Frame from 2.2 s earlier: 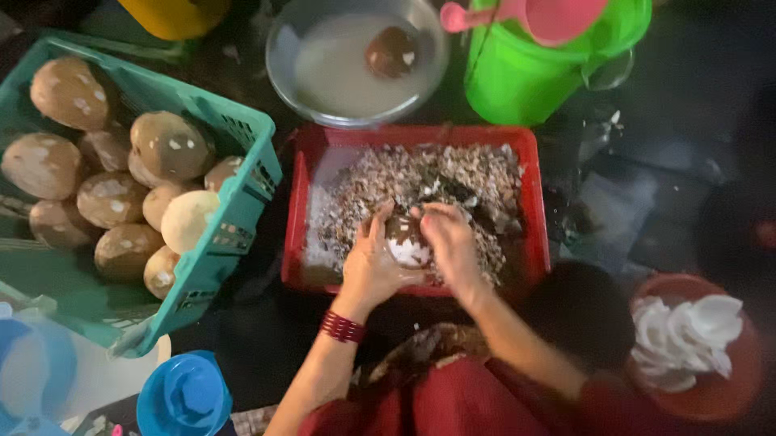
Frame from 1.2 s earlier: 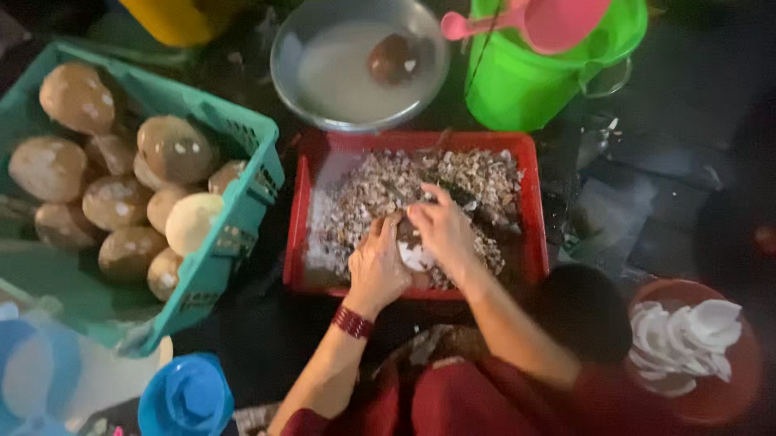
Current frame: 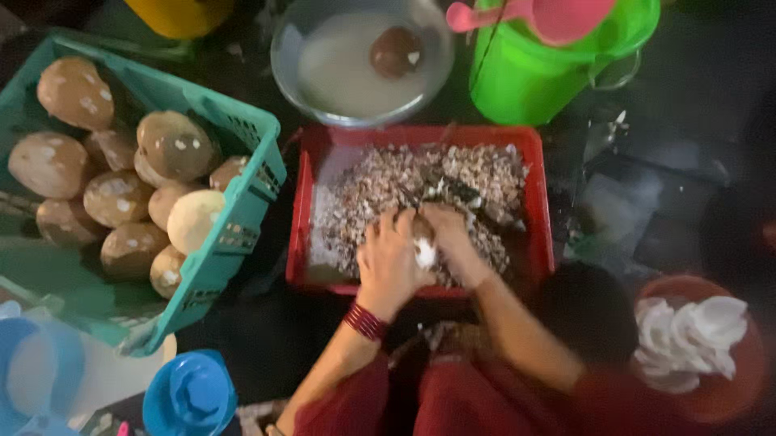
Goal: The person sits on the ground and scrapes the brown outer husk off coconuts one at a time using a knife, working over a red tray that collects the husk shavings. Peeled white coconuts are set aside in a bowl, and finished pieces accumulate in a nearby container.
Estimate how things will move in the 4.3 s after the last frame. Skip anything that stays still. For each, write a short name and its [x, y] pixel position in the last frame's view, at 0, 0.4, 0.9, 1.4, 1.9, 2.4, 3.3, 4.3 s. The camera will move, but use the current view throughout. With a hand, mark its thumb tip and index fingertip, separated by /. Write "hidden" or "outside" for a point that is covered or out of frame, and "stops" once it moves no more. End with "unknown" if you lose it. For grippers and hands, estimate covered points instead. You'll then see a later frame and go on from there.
partly peeled coconut: [418, 243] [402, 239] [409, 241] [401, 232] [402, 240] [404, 234] [414, 236] [402, 243]
dark-bladed knife: [413, 202] hidden hidden hidden [386, 232] [420, 206] [425, 199] [392, 233]
left hand: [425, 274]/[405, 210] [419, 266]/[392, 206] [421, 263]/[399, 214] [421, 261]/[383, 197] [414, 251]/[393, 210] [416, 268]/[397, 202] [425, 261]/[400, 204] [417, 246]/[393, 204]

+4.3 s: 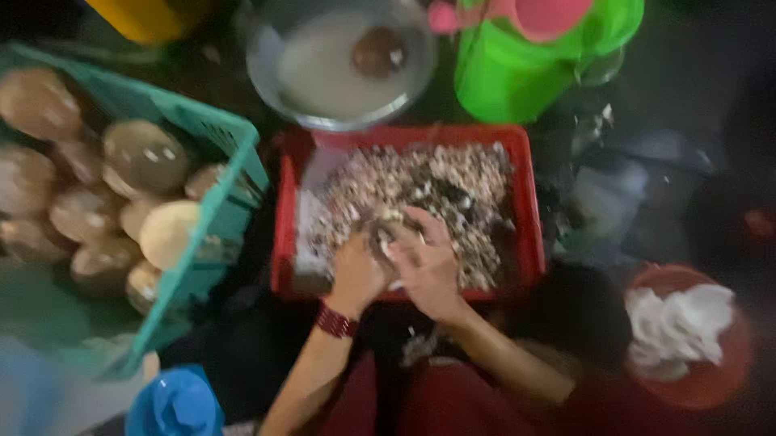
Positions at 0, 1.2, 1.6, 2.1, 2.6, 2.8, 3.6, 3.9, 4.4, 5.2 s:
dark-bladed knife: [381, 235] [414, 199] [412, 194] [370, 224] [377, 224] [369, 224] [377, 221] [378, 220] [431, 218] [393, 205]
left hand: [406, 248]/[380, 205] [406, 272]/[376, 209] [410, 263]/[383, 210] [401, 262]/[377, 213] [400, 259]/[384, 205] [403, 260]/[382, 222] [412, 267]/[383, 202] [413, 261]/[391, 206] [405, 272]/[373, 206] [406, 270]/[387, 211]
right hand: [403, 225]/[401, 211] [412, 214]/[404, 212] [401, 216]/[396, 206] [391, 229]/[388, 210] [399, 221]/[395, 206] [399, 232]/[397, 213] [406, 224]/[405, 214] [409, 224]/[404, 208] [433, 213]/[411, 215] [403, 217]/[398, 213]

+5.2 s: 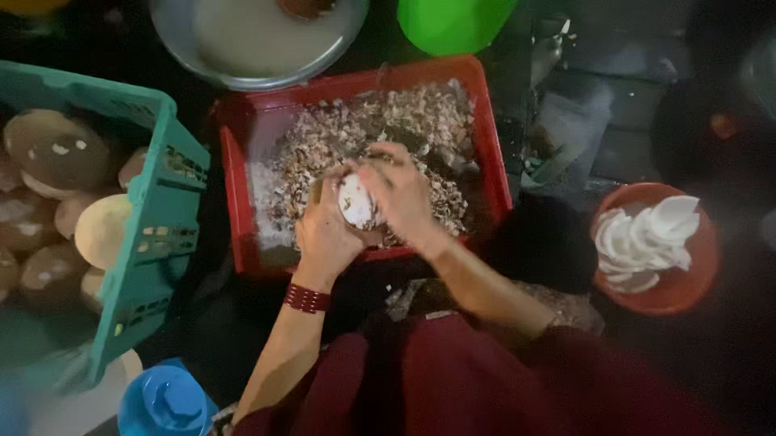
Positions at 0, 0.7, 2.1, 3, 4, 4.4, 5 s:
dark-bladed knife: [354, 167] [374, 162] hidden [365, 161] [385, 155] [377, 157] [366, 162]
left hand: [378, 232]/[347, 174] [386, 226]/[347, 172] [380, 224]/[344, 171] [384, 233]/[346, 172] [389, 229]/[351, 187] [380, 219]/[335, 168] [370, 216]/[343, 175]
right hand: [366, 177]/[361, 174] [389, 175]/[379, 179] [361, 181]/[360, 172] [368, 178]/[370, 179] [386, 171]/[376, 160] [378, 181]/[372, 168] [372, 181]/[368, 179]

